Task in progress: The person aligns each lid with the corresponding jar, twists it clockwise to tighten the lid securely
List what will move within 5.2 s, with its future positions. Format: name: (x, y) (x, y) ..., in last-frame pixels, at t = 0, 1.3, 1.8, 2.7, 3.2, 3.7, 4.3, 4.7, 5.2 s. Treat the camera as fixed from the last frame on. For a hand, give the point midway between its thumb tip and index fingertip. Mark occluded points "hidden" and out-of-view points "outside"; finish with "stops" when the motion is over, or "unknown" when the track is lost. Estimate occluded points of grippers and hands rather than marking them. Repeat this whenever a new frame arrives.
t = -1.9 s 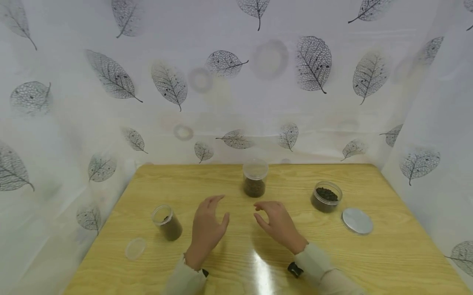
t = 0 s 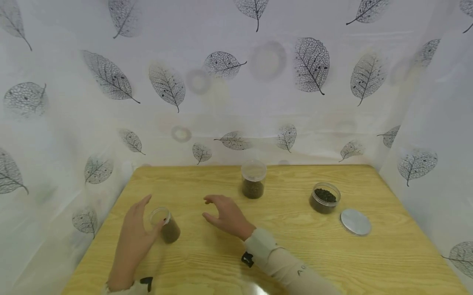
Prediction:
small clear jar of tea leaves: (168, 227) (168, 227) (165, 225) (165, 225) (167, 223) (169, 223) (189, 215) (204, 213) (226, 208)
small translucent plastic lid: hidden hidden hidden (137, 248) (138, 248) (139, 245) (151, 227) (167, 219) (177, 213)
left hand: (156, 208) (144, 234) (144, 240) (141, 248) (140, 250) (141, 246) (155, 224) (171, 216) (182, 211)
right hand: (203, 207) (169, 220) (166, 223) (166, 224) (166, 227) (169, 227) (188, 220) (204, 218) (226, 214)

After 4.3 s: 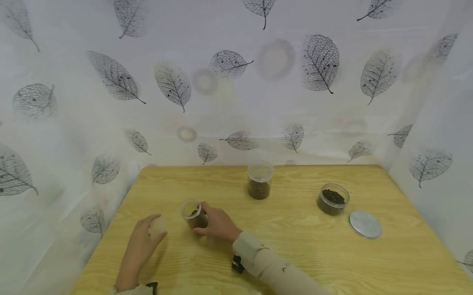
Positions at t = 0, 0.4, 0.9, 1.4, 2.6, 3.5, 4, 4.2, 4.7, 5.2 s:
small clear jar of tea leaves: (195, 216) (211, 214) (232, 210) (248, 208) (279, 215) (285, 221) (288, 224) stops
small translucent plastic lid: (157, 228) (173, 220) (184, 214) (201, 209) (237, 211) (260, 217) (272, 217) stops
left hand: (161, 224) (178, 217) (188, 212) (205, 208) (243, 210) (265, 216) (275, 217) stops
right hand: (194, 221) (210, 219) (232, 215) (247, 214) (279, 219) (284, 225) stops

